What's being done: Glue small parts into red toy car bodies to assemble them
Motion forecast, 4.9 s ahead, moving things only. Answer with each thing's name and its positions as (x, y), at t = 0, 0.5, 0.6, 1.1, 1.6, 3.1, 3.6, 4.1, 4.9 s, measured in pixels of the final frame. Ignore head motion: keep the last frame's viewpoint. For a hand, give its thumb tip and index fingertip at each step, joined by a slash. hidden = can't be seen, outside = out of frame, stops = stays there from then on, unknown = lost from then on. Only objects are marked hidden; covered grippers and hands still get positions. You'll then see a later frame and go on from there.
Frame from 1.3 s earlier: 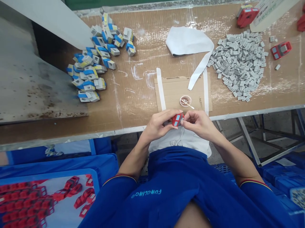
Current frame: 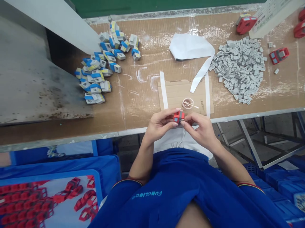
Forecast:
red toy car body: (179, 117) (179, 122) (179, 122) (178, 120) (175, 122) (171, 119) (173, 120) (171, 121) (171, 121)
left hand: (178, 126)/(179, 109) (180, 131)/(183, 116) (179, 131)/(183, 116) (178, 128)/(181, 115) (176, 130)/(178, 117) (173, 126)/(173, 112) (175, 128)/(174, 113) stops
right hand: (182, 122)/(183, 126) (182, 127)/(188, 133) (182, 128)/(189, 134) (182, 125)/(182, 130) (181, 127)/(178, 132) (177, 123)/(176, 126) (177, 124)/(178, 127) (176, 125)/(176, 128) (176, 126)/(174, 129)

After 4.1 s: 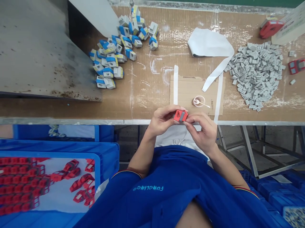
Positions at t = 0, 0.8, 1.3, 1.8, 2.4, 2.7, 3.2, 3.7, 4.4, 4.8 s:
red toy car body: (181, 116) (180, 117) (184, 113) (184, 115) (186, 112) (185, 112) (185, 112) (184, 111) stops
right hand: (185, 121)/(185, 124) (184, 122)/(182, 125) (188, 118)/(188, 121) (188, 120)/(190, 125) (188, 118)/(191, 122) stops

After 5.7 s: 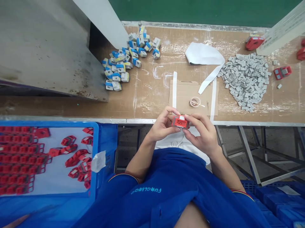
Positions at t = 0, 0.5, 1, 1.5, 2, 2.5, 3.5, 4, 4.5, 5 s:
red toy car body: (182, 122) (186, 117) (186, 116) stops
thin white glue swab: (199, 104) (199, 104) (198, 101) (202, 101) (204, 106) (196, 111) (195, 110) (198, 112) (197, 114) (194, 111)
left hand: (182, 131)/(179, 117) (190, 125)/(189, 112) (189, 124)/(188, 112) (190, 122)/(189, 113) stops
right hand: (183, 128)/(182, 116) (201, 118)/(205, 112) (200, 102)/(197, 101) (207, 99)/(204, 101) (209, 103)/(206, 105) (199, 110)/(196, 110) (198, 110)/(193, 112) (202, 110)/(197, 114) (200, 113)/(196, 117) (196, 113)/(192, 117)

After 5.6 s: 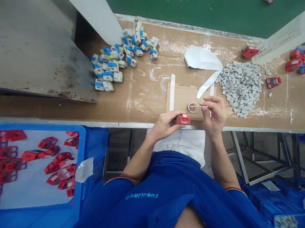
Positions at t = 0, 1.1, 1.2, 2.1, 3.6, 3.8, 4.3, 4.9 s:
red toy car body: (183, 119) (127, 131) (127, 129) (153, 124) (173, 138) (174, 138) (173, 139) (188, 138)
thin white glue swab: (198, 106) (193, 111) stops
gray, yellow and blue toy part: (118, 77) (130, 76) (135, 81) (169, 120) (184, 142) (183, 143) (180, 148) (187, 152)
left hand: (185, 125)/(185, 115) (132, 139)/(134, 123) (131, 139)/(134, 121) (149, 134)/(157, 115) (177, 152)/(179, 131) (178, 149)/(179, 131) (177, 148)/(184, 133) (189, 167)/(187, 133)
right hand: (203, 107)/(199, 105) (129, 83)/(121, 72) (133, 89)/(128, 76) (167, 126)/(164, 103) (177, 145)/(184, 137) (179, 145)/(182, 139) (177, 151)/(181, 143) (180, 159)/(186, 129)

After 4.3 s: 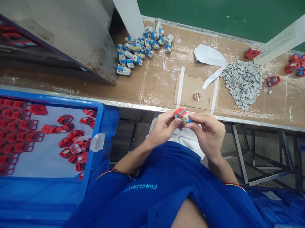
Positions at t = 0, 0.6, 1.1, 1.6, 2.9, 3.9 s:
red toy car body: (180, 114) (194, 110) (192, 106) (201, 93) (169, 85) (172, 94)
gray, yellow and blue toy part: (187, 119) (193, 120) (190, 117) (200, 103) (163, 94) (169, 104)
left hand: (184, 120)/(189, 114) (194, 129)/(193, 107) (190, 126)/(192, 100) (199, 109)/(204, 83) unknown
right hand: (183, 124)/(187, 117) (186, 128)/(192, 106) (188, 124)/(191, 101) (199, 111)/(205, 88) (161, 103)/(168, 72) (175, 112)/(178, 82)

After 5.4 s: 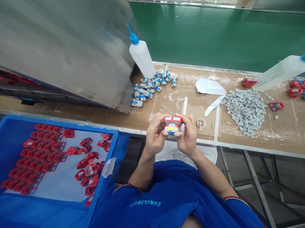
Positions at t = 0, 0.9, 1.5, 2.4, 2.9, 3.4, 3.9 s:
red toy car body: (173, 120) (174, 144) (175, 165) (174, 140) (176, 124) (181, 132) (183, 127)
gray, yellow and blue toy part: (172, 129) (173, 155) (174, 180) (172, 152) (176, 135) (180, 144) (192, 129)
left hand: (168, 134)/(173, 119) (170, 168)/(176, 136) (173, 193)/(174, 153) (170, 159)/(174, 129) (174, 146)/(177, 120) (177, 152)/(180, 123) (189, 145)/(188, 119)
right hand: (175, 134)/(174, 115) (178, 161)/(176, 135) (180, 184)/(179, 158) (176, 156)/(179, 135) (180, 140)/(178, 117) (185, 149)/(185, 125) (199, 125)/(185, 121)

